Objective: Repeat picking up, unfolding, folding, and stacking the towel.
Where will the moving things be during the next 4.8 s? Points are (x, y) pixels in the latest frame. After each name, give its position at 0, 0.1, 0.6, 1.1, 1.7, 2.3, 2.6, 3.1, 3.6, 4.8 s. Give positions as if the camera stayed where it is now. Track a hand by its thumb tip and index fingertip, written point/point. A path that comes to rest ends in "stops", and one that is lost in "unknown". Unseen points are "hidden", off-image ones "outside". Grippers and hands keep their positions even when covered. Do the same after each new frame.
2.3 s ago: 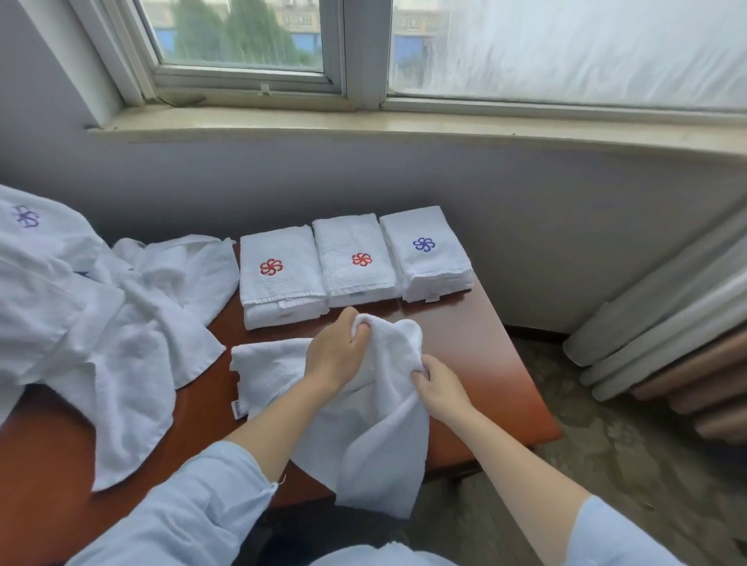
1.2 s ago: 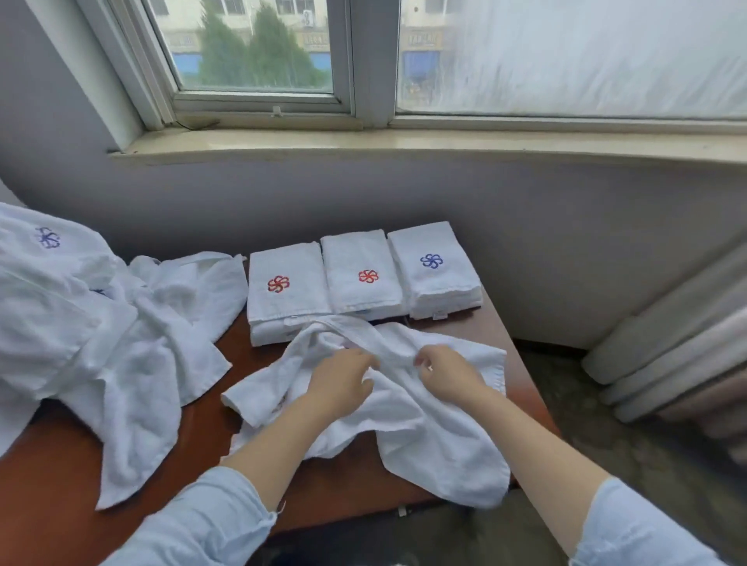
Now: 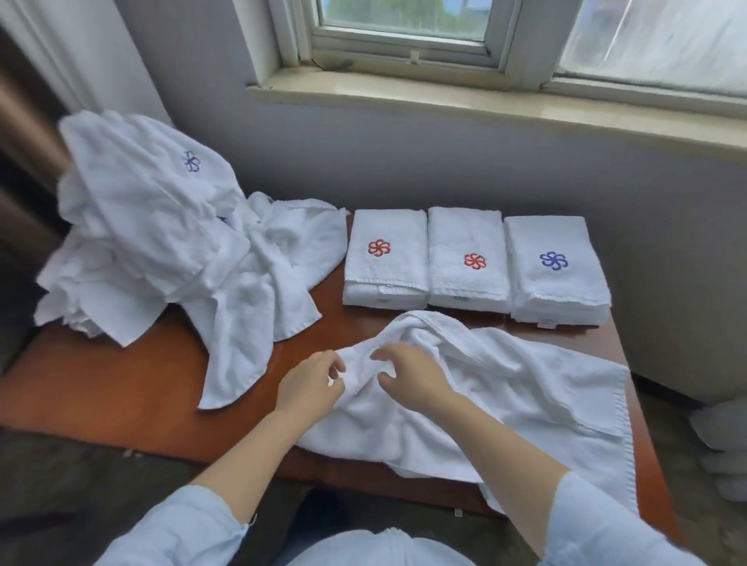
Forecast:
white towel with red flower logo: (479, 403) (468, 398) (451, 399) (384, 374) (382, 375) (362, 379) (354, 380) (387, 394) (419, 396) (393, 407)
left hand: (338, 376)/(344, 371) (320, 374)/(326, 357) (310, 364)/(325, 361) (284, 277)/(286, 290) (265, 266)/(269, 277) (285, 304)/(292, 309) (239, 331)/(240, 339) (298, 343)/(306, 328) (309, 351)/(319, 336) (333, 345)/(344, 341)
right hand: (382, 370)/(370, 353) (363, 373)/(353, 353) (340, 382)/(347, 372) (335, 256)/(334, 271) (307, 340)/(318, 346) (294, 257)/(299, 262) (282, 262)/(278, 258) (348, 325)/(341, 316) (370, 350)/(363, 336) (402, 361)/(394, 354)

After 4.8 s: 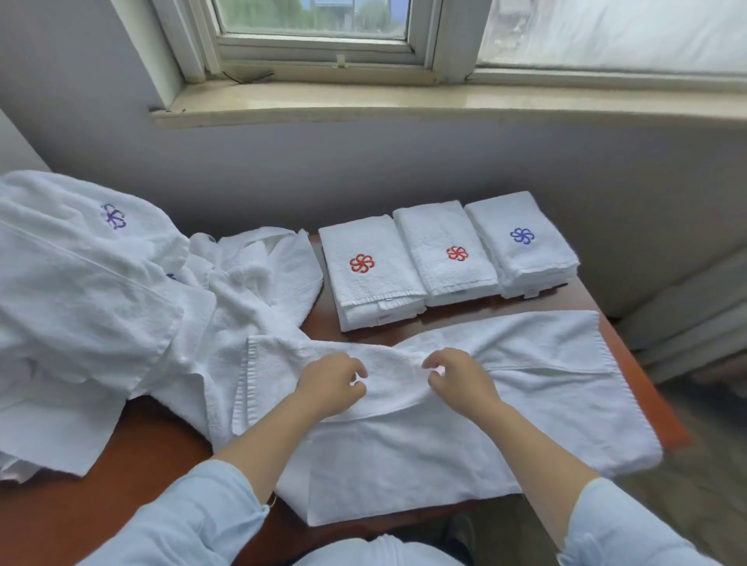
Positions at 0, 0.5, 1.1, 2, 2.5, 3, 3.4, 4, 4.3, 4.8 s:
white towel with red flower logo: (444, 420) (449, 417) (451, 398) (464, 391) (457, 395) (476, 382) (508, 393) (463, 401) (464, 397) (453, 404)
left hand: (361, 379)/(367, 371) (475, 380)/(486, 370) (501, 368)/(501, 355) (530, 377)/(525, 368) (533, 373)/(530, 337) (552, 352)/(547, 332) (455, 361)/(455, 342) (379, 346)/(379, 334) (374, 355)/(374, 349) (314, 353)/(325, 329)
right hand: (435, 371)/(422, 367) (544, 380)/(531, 365) (587, 368)/(574, 360) (613, 365)/(612, 373) (567, 380)/(553, 342) (591, 346)/(568, 317) (507, 352)/(485, 331) (432, 347)/(420, 330) (426, 347)/(407, 333) (403, 356)/(389, 345)

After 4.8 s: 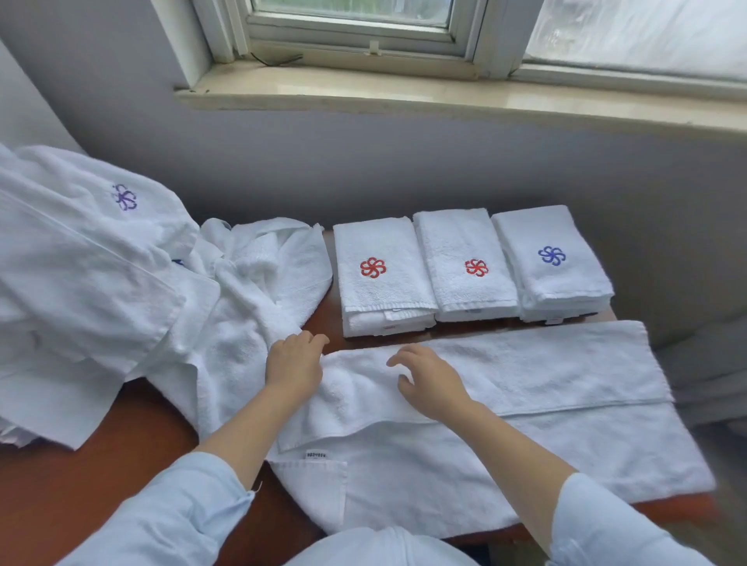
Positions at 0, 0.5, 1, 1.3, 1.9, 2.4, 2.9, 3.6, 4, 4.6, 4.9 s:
white towel with red flower logo: (449, 432) (471, 421) (463, 434) (473, 432) (488, 447) (495, 472) (495, 428) (469, 399) (459, 407) (458, 410) (473, 413)
left hand: (310, 357)/(325, 333) (269, 353)/(272, 338) (285, 426)/(290, 421) (315, 465)/(314, 448) (313, 502)/(302, 503) (274, 524)/(265, 533) (258, 448)/(248, 458) (288, 414)/(309, 397) (423, 407)/(436, 400) (553, 430)/(566, 406) (563, 433)/(571, 409)
right hand: (402, 374)/(388, 359) (357, 422)/(344, 388) (337, 431)/(307, 427) (370, 433)/(349, 424) (375, 564)/(361, 506) (442, 541)/(437, 545) (442, 415)/(420, 396) (409, 391)/(395, 378) (495, 417)/(488, 396) (630, 454)/(616, 433) (654, 443)/(627, 434)

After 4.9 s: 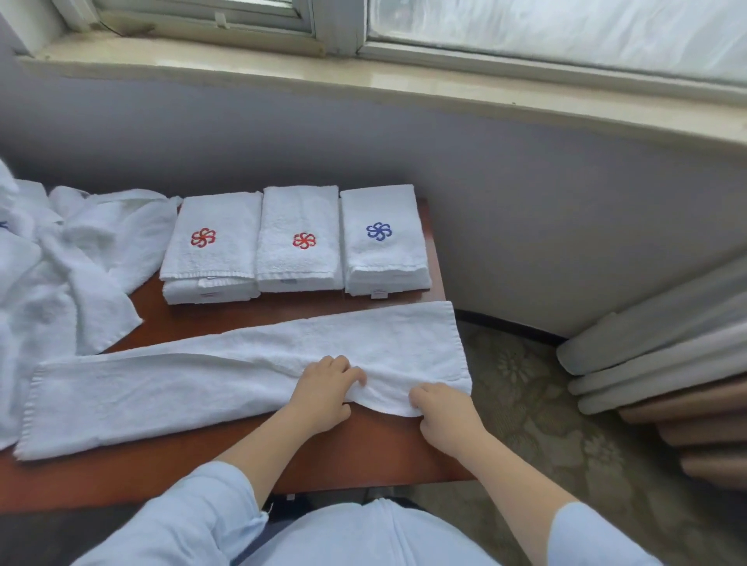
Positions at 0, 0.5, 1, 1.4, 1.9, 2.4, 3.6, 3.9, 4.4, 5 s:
white towel with red flower logo: (257, 376) (257, 365) (263, 358) (260, 360) (252, 369) (221, 378) (197, 382) (206, 380) (288, 386) (306, 386)
left hand: (347, 398)/(364, 377) (369, 331)/(368, 330) (376, 331)/(393, 329) (377, 340)/(401, 332) (416, 311)/(427, 301) (336, 331)/(348, 326) (226, 387)/(247, 340) (248, 403)/(266, 340) (333, 415)/(333, 337) (294, 400)/(296, 350)
right hand: (435, 411)/(417, 403) (444, 329)/(440, 315) (446, 335)/(454, 310) (447, 335)/(452, 325) (420, 309)/(420, 306) (387, 314)/(362, 304) (276, 389)/(279, 333) (299, 392)/(297, 331) (380, 390)/(367, 330) (365, 380)/(360, 335)

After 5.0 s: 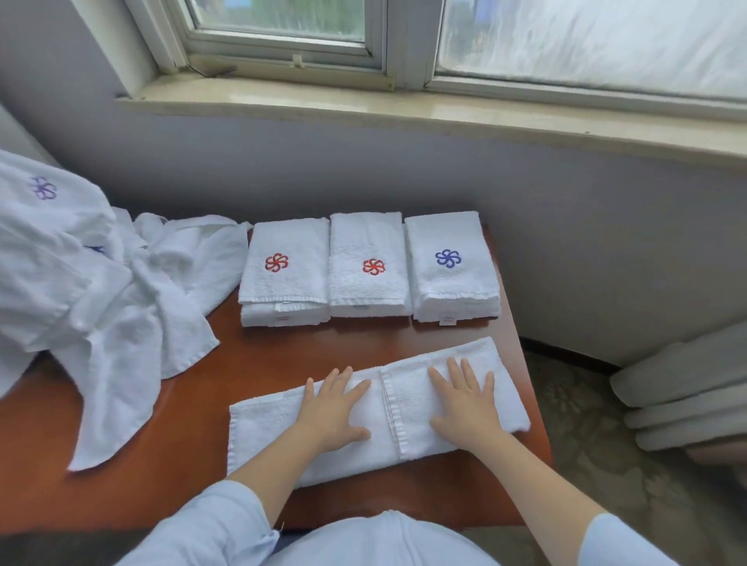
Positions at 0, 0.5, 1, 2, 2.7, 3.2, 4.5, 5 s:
white towel with red flower logo: (379, 414) (367, 418) (342, 426) (372, 423) (446, 404) (447, 403) (388, 445) (384, 449)
left hand: (369, 429)/(367, 377) (261, 437)/(295, 396) (240, 426)/(245, 427) (390, 362)/(391, 354) (502, 340)/(494, 342) (499, 345)/(485, 345) (366, 475)/(386, 431) (363, 454)/(369, 387)
right hand: (439, 411)/(431, 364) (310, 447)/(326, 405) (219, 486)/(251, 457) (380, 428)/(391, 416) (507, 387)/(509, 404) (513, 393)/(520, 394) (378, 538)/(381, 511) (406, 429)/(403, 392)

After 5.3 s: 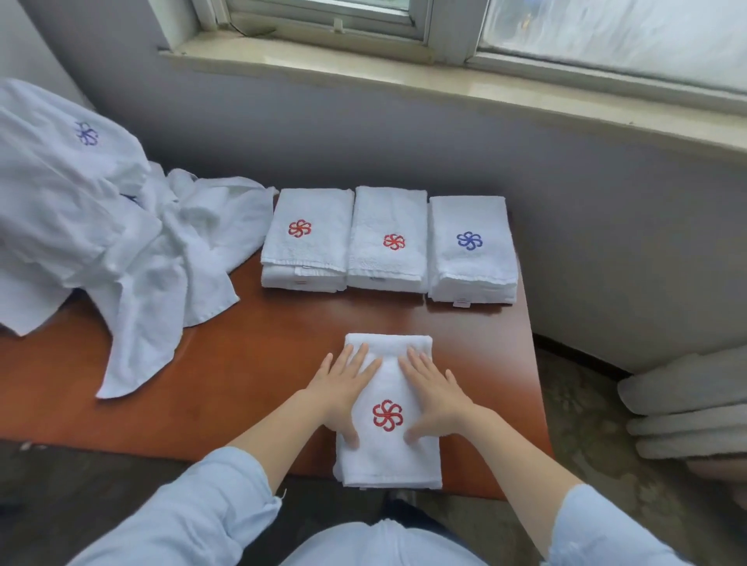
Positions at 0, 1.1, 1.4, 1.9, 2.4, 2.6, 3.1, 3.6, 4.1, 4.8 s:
white towel with red flower logo: (388, 411) (388, 420) (388, 431) (375, 390) (312, 266) (297, 216) (293, 202) (298, 214) (285, 207) (285, 207)
left hand: (359, 439)/(378, 353) (355, 448)/(356, 375) (350, 462)/(355, 385) (343, 412)/(342, 346) (274, 293)/(279, 232) (265, 240)/(269, 184) (269, 226)/(278, 184) (267, 238)/(276, 202) (273, 268)/(268, 235) (67, 259)/(43, 214)
right hand: (400, 433)/(401, 353) (402, 440)/(422, 385) (412, 455)/(421, 393) (411, 411)/(402, 347) (356, 289)/(347, 233) (339, 239)/(333, 188) (327, 226)/(327, 188) (332, 238)/(336, 203) (311, 265)/(296, 226) (136, 239)/(102, 191)

